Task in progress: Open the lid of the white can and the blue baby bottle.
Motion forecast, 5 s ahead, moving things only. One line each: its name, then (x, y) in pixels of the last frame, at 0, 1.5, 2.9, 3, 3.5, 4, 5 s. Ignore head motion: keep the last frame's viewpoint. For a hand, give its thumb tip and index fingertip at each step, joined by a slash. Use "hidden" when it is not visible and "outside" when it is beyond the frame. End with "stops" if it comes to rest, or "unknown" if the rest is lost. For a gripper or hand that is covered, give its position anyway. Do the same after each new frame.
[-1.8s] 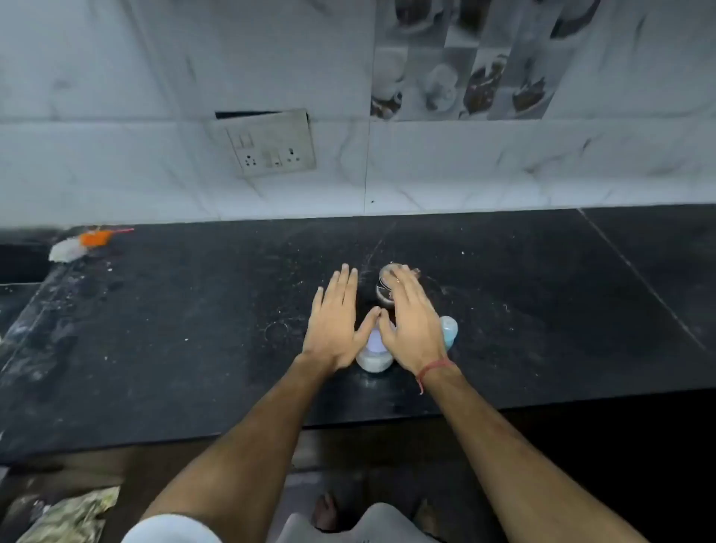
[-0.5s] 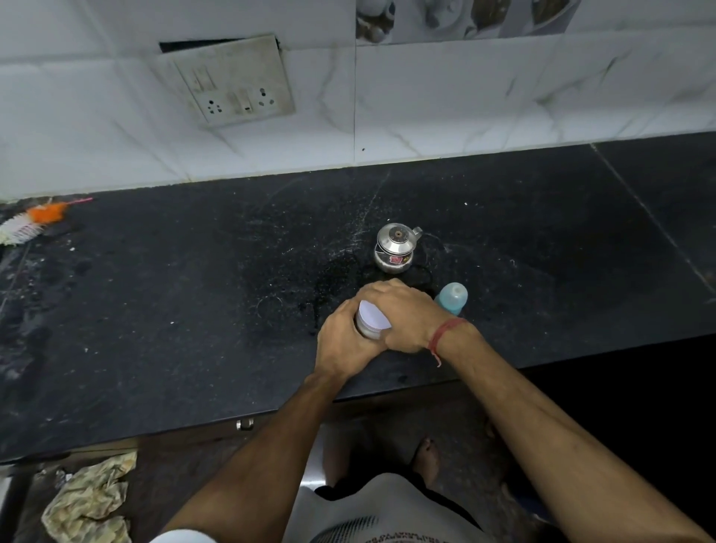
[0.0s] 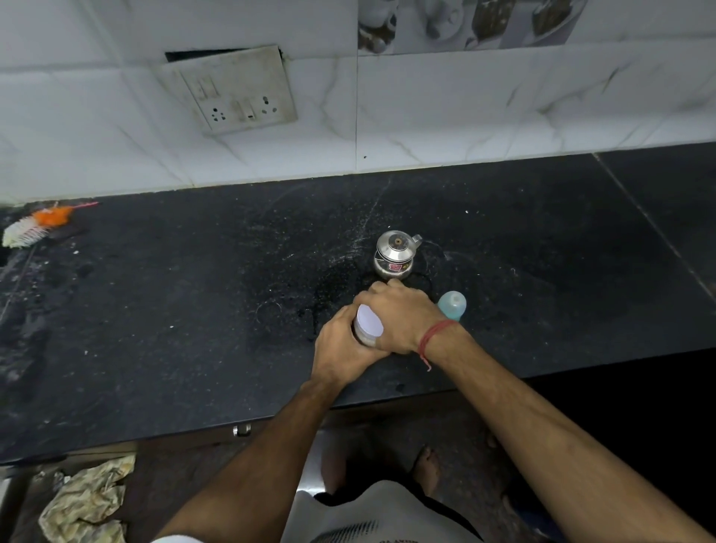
lavender round can lid: (373, 319) (426, 355) (420, 361) stops
clear baby bottle: (446, 315) (446, 315) (446, 315) (446, 315) (448, 317) (465, 316) (463, 317)
clear bottle cap: (453, 302) (453, 302) (453, 302) (453, 302) (457, 302) (472, 300) (510, 312)
teal bottle ring with nipple: (451, 308) (451, 308) (451, 308) (451, 308) (451, 309) (470, 306) (468, 307)
left hand: (398, 345)/(373, 309) (404, 345)/(378, 302) (437, 328)/(398, 274) (442, 328)/(421, 276) (463, 321)/(453, 297) (478, 315)/(468, 299) (478, 326)/(464, 295)
right hand: (369, 334)/(360, 303) (401, 371)/(429, 372) (444, 332)/(436, 338) (452, 327)/(446, 336) (443, 314)/(456, 284) (466, 310)/(464, 284) (513, 327)/(505, 297)

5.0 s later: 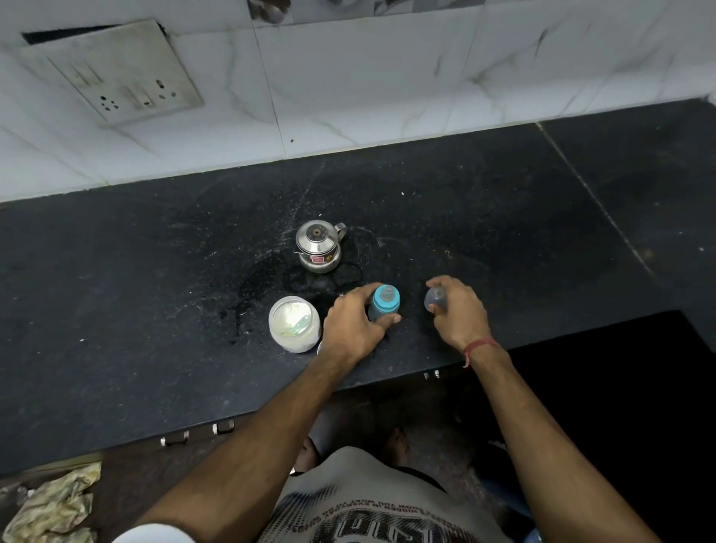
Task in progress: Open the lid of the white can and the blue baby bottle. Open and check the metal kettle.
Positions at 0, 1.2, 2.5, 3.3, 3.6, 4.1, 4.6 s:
teal bottle ring with nipple: (386, 298) (387, 299) (418, 307) (416, 337) stops
left hand: (398, 317)/(385, 285) (397, 314)/(382, 289) (397, 322)/(386, 290) (381, 328)/(377, 274) (343, 265)/(332, 236) (325, 273)/(299, 230) (328, 268)/(312, 233)
right hand: (438, 313)/(430, 283) (390, 317)/(377, 285) (417, 317)/(415, 288) (410, 309)/(416, 292) (381, 265)/(382, 251) (311, 240)/(319, 211) (296, 246)/(314, 223)

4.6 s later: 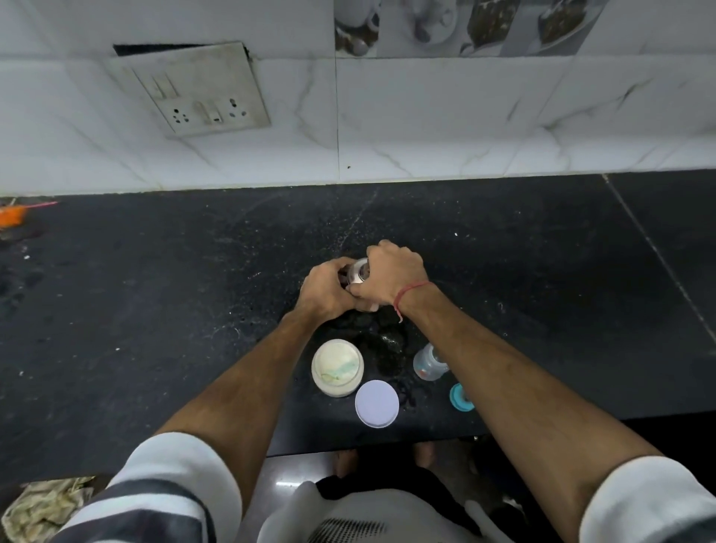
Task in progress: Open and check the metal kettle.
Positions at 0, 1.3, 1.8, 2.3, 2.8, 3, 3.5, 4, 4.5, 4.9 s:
steel kettle lid: (362, 271) (361, 272) (362, 271) (362, 270) (363, 269) (383, 261) (423, 280) (423, 277) (386, 262) (368, 276)
right hand: (349, 284)/(369, 262) (346, 283)/(369, 262) (344, 288)/(358, 277) (345, 287)/(355, 277) (354, 285)/(366, 262) (371, 260)/(380, 247) (436, 269)/(420, 270) (434, 256)/(408, 260) (373, 263)/(380, 244) (360, 301)/(363, 273)

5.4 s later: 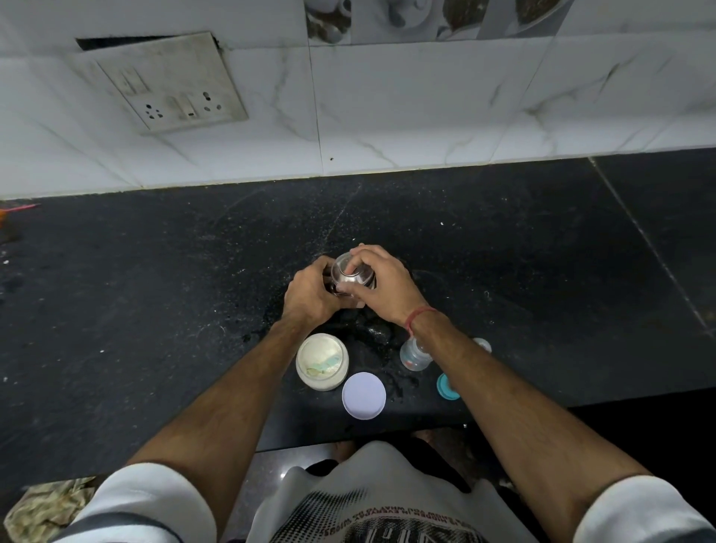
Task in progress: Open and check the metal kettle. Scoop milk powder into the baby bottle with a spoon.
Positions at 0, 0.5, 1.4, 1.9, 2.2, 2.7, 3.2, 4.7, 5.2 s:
pale green measuring spoon: (328, 363) (328, 363) (327, 363) (324, 363) (325, 351) (328, 357) (337, 355) (440, 342) (436, 347)
left hand: (365, 306)/(341, 270) (367, 306)/(340, 269) (342, 388)/(316, 341) (345, 383)/(312, 335) (344, 383)/(311, 335) (343, 382)/(309, 335) (344, 386)/(310, 336) (440, 367)/(427, 336) (437, 371)/(424, 340)
right hand: (344, 290)/(350, 273) (353, 292)/(360, 282) (326, 358)/(326, 349) (334, 348)/(330, 327) (331, 344)/(335, 343) (347, 366)/(338, 357) (356, 353)/(349, 356) (469, 351)/(466, 350) (465, 360)/(461, 349)

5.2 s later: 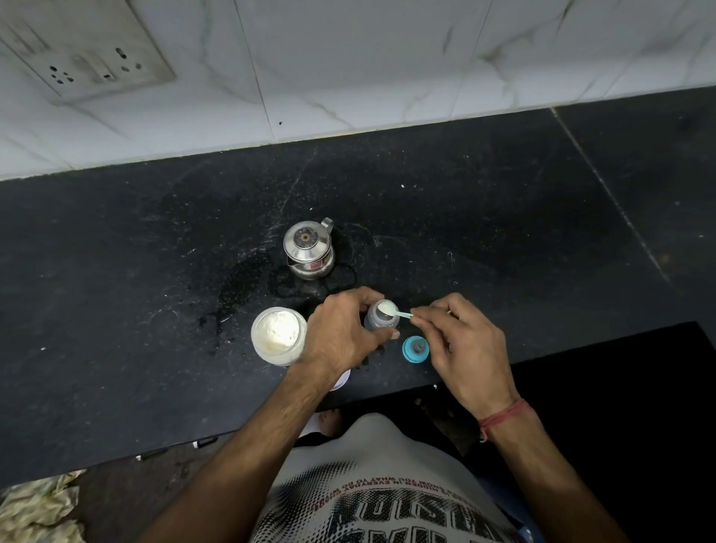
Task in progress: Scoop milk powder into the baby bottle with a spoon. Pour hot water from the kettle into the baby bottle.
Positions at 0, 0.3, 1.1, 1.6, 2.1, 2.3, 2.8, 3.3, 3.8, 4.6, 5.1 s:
clear baby bottle: (380, 318) (382, 318) (382, 318) (381, 318) (381, 319) (381, 318) (373, 323) (373, 323) (366, 314) (357, 301) (302, 286)
pale green measuring spoon: (396, 311) (394, 312) (393, 311) (392, 310) (394, 306) (406, 298) (335, 302) (276, 334) (278, 335) stops
left hand: (398, 335)/(384, 306) (397, 335)/(384, 306) (397, 336)/(383, 308) (398, 335)/(382, 306) (398, 334)/(382, 305) (401, 338)/(382, 295) (343, 336)/(301, 274) (301, 351)/(263, 307) (331, 336)/(280, 273) (366, 303)/(356, 280) (313, 293)/(293, 270)
right hand: (422, 321)/(418, 311) (422, 326)/(418, 316) (431, 329)/(417, 314) (429, 325)/(416, 313) (430, 321)/(420, 308) (437, 305)/(430, 302) (364, 306)/(362, 302) (286, 328)/(279, 323) (295, 304)/(299, 294) (326, 262)/(317, 210) (317, 275)/(313, 231)

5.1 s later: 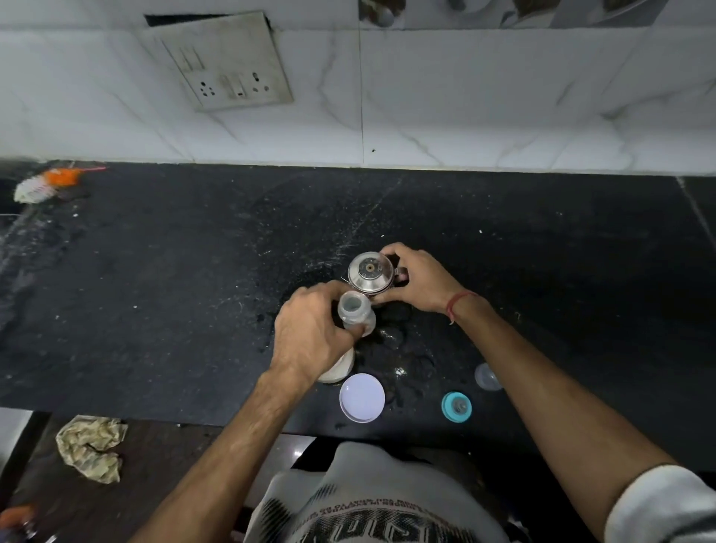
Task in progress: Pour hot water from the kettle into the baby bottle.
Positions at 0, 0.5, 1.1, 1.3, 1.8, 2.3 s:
clear baby bottle: (357, 312) (393, 303) (419, 305) stops
small steel kettle: (373, 278) (441, 265) (470, 279) (464, 280) (455, 277) (449, 278)
steel kettle lid: (370, 270) (440, 256) (457, 271) (449, 274) (440, 276) (434, 278)
left hand: (365, 322)/(351, 295) (405, 319)/(396, 287) (434, 322)/(420, 299) stops
right hand: (373, 304)/(379, 260) (443, 291)/(449, 241) (472, 298)/(467, 242) (464, 297)/(456, 246) (451, 285)/(441, 258) (448, 279)/(437, 257)

